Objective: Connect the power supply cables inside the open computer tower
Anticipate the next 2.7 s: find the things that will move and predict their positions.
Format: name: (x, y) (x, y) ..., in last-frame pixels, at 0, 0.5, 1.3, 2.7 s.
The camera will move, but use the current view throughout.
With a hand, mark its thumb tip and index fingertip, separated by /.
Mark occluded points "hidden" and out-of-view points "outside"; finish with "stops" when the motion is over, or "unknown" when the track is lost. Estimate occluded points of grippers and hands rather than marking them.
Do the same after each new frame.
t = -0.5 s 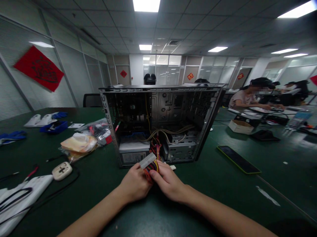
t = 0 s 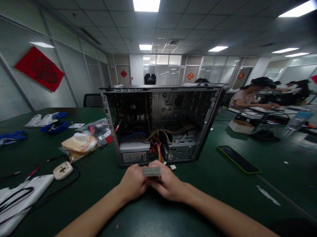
multicolored power cable bundle with white 24-pin connector: (152, 172) (155, 156) (131, 122) (130, 122)
left hand: (147, 179)/(148, 181) (152, 178)/(151, 178) (154, 182)/(153, 186) (156, 189)/(157, 192)
right hand: (146, 184)/(144, 182) (152, 167)/(150, 178) (131, 126)/(135, 127) (133, 122)/(133, 124)

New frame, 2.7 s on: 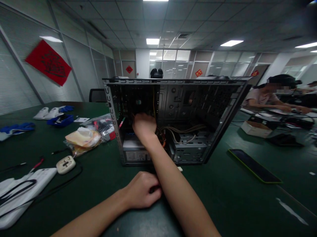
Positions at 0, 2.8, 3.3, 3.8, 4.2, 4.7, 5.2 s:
multicolored power cable bundle with white 24-pin connector: (134, 118) (152, 187) (157, 164) (160, 147) (163, 168) (165, 168) (165, 171)
left hand: (160, 191)/(161, 195) (160, 172)/(167, 166) unknown

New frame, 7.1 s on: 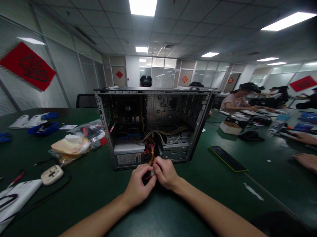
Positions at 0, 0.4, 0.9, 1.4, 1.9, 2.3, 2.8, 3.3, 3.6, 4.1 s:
left hand: (155, 175)/(155, 177) (155, 177)/(153, 182) (156, 176)/(157, 180) (156, 176)/(157, 181) (156, 176)/(157, 180) (157, 177)/(157, 180) (155, 178)/(158, 176) (157, 175)/(159, 175) (159, 176)/(162, 172) (157, 178)/(160, 173)
right hand: (153, 165)/(154, 170) (152, 167)/(154, 171) (153, 166)/(157, 171) (153, 167)/(157, 172) (154, 166)/(159, 173) (154, 164)/(161, 174) (154, 170)/(159, 177) (155, 166)/(160, 175) stops

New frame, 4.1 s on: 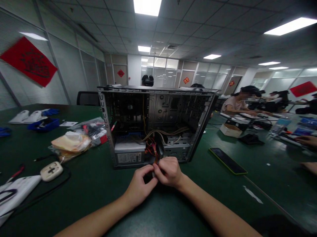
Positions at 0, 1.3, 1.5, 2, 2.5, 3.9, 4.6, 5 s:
multicolored power cable bundle with white 24-pin connector: (154, 172) (145, 164) (145, 164) (147, 173) (148, 176) (153, 168) stops
left hand: (157, 177)/(160, 172) (142, 163)/(145, 161) (142, 163)/(145, 160) (142, 161)/(142, 171) (144, 163)/(143, 177) (151, 165)/(151, 172) stops
right hand: (155, 165)/(161, 174) (144, 171)/(144, 170) (144, 170)/(144, 169) (143, 177)/(144, 178) (144, 180)/(146, 182) (152, 166)/(154, 172) stops

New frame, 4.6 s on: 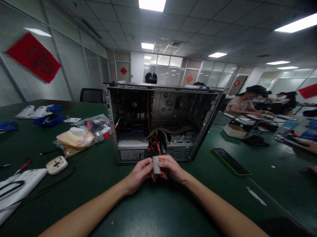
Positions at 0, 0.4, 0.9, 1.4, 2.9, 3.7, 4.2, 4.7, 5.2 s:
multicolored power cable bundle with white 24-pin connector: (157, 165) (156, 166) (155, 166) (153, 163) (140, 127) (131, 119) stops
left hand: (154, 164)/(155, 169) (154, 164)/(154, 170) (154, 163)/(155, 170) (151, 160)/(151, 167) (162, 183)/(154, 194) (162, 184)/(157, 198) (163, 185)/(158, 198) (163, 186)/(158, 199) (163, 186)/(159, 201)
right hand: (156, 164)/(155, 168) (156, 164)/(155, 169) (154, 165)/(154, 170) (150, 167)/(152, 171) (138, 134)/(142, 134) (130, 119)/(133, 122) (131, 119)/(135, 122) stops

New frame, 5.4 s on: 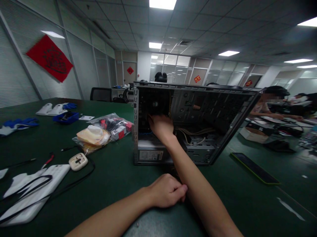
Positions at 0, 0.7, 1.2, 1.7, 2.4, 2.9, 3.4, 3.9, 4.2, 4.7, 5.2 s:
multicolored power cable bundle with white 24-pin connector: (151, 118) (152, 118) (159, 125) (161, 133) (179, 200) (174, 148) (167, 175) (168, 179) (168, 184) (170, 188) (182, 161)
left hand: (186, 189)/(183, 204) (188, 184)/(185, 189) (163, 140)/(169, 137) (170, 154)/(172, 149) (182, 208)/(183, 194) (179, 172)/(172, 175) (180, 183)/(172, 186) (178, 190)/(179, 178) (179, 195)/(180, 186) (179, 197)/(181, 179) (169, 163)/(172, 167)
right hand: (150, 119)/(153, 121) (152, 116)/(155, 121) (169, 139)/(172, 141) (171, 143)/(172, 148) (155, 163)/(156, 162) (165, 177)/(159, 169) (170, 182)/(160, 167) (169, 180)/(159, 167) (170, 185)/(158, 171) (167, 188)/(157, 173) (178, 163)/(164, 157)

